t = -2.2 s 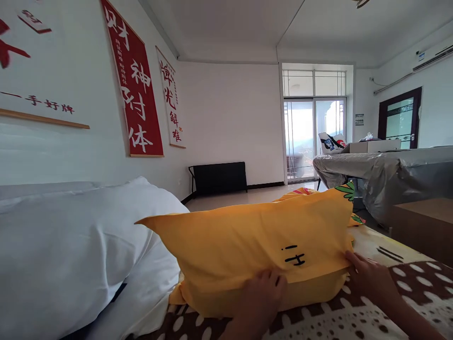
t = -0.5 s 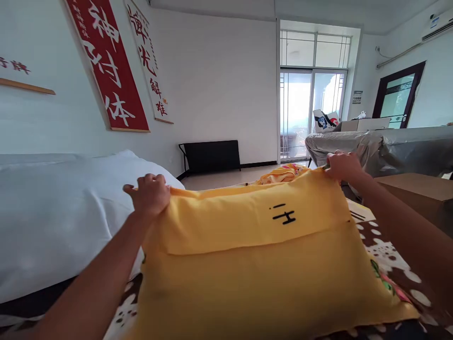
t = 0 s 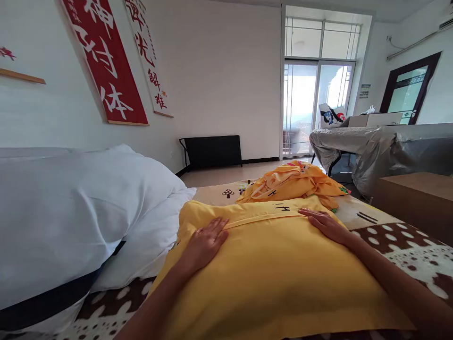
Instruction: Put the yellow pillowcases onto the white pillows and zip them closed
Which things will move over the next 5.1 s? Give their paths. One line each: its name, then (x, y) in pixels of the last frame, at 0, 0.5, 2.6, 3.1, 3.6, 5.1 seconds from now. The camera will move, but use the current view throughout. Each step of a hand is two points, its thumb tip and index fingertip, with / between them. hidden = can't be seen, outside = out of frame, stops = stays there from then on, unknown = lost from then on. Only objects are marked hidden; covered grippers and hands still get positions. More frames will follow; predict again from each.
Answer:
pillow in yellow bunny pillowcase: (269, 264) (267, 266) (267, 259) (266, 256) (264, 250) (264, 259)
left hand: (228, 236)/(229, 224) (254, 196)/(250, 190) unknown
right hand: (308, 221)/(298, 214) (283, 198)/(278, 193) (355, 237)/(351, 237) unknown

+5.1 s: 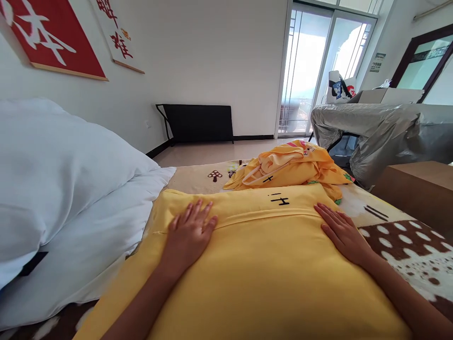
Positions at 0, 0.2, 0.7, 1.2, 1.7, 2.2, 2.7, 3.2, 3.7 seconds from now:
pillow in yellow bunny pillowcase: (255, 264) (254, 264) (259, 265) (258, 264) (254, 262) (257, 250) (255, 249) (249, 179) (278, 278)
left hand: (214, 219)/(211, 204) (193, 223)/(192, 210) (147, 256)/(156, 255) unknown
right hand: (323, 227)/(315, 209) (333, 231)/(326, 213) (368, 233)/(353, 241) (378, 254)/(375, 250) (257, 191)/(258, 188) (290, 200)/(287, 201) (317, 198)/(317, 201) unknown

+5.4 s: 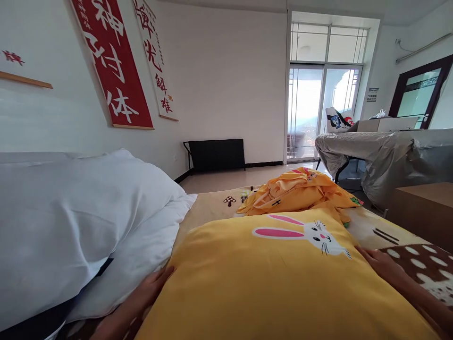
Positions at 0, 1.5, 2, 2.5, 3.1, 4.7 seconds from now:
pillow in yellow bunny pillowcase: (273, 281) (268, 266) (270, 269) (276, 268) (273, 293) (271, 286)
left hand: (175, 264)/(173, 278) (222, 220)/(220, 236) unknown
right hand: (356, 249)/(355, 259) (311, 215)/(310, 225) (318, 214)/(321, 226) (325, 212)/(324, 212) (341, 263)/(331, 242) (445, 338)/(415, 326)

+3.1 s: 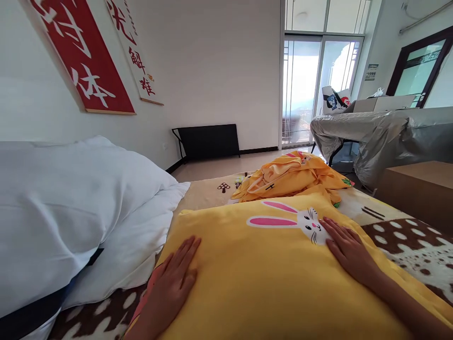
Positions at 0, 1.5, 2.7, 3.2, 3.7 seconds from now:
right hand: (328, 240)/(320, 221) (415, 296)/(390, 287) unknown

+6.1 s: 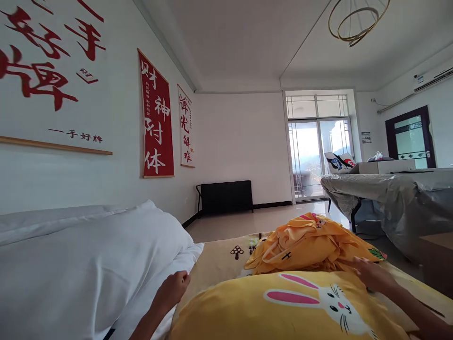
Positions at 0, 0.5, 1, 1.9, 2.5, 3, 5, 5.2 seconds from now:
pillow in yellow bunny pillowcase: (283, 310) (283, 326) outside outside stops
left hand: (191, 274)/(190, 287) (277, 286)/(278, 281) (242, 291)/(241, 285) outside/(254, 325) outside/(225, 335) outside unknown

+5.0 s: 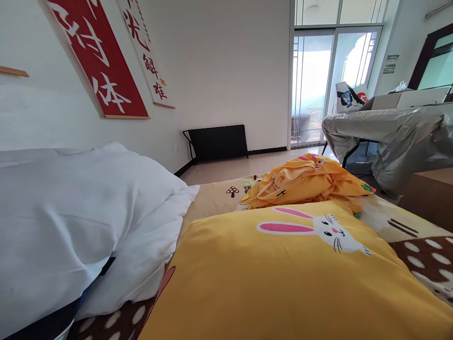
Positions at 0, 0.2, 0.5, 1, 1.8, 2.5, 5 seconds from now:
pillow in yellow bunny pillowcase: (280, 279) (280, 279) (277, 255) (280, 256) (280, 253) (277, 253) (238, 265)

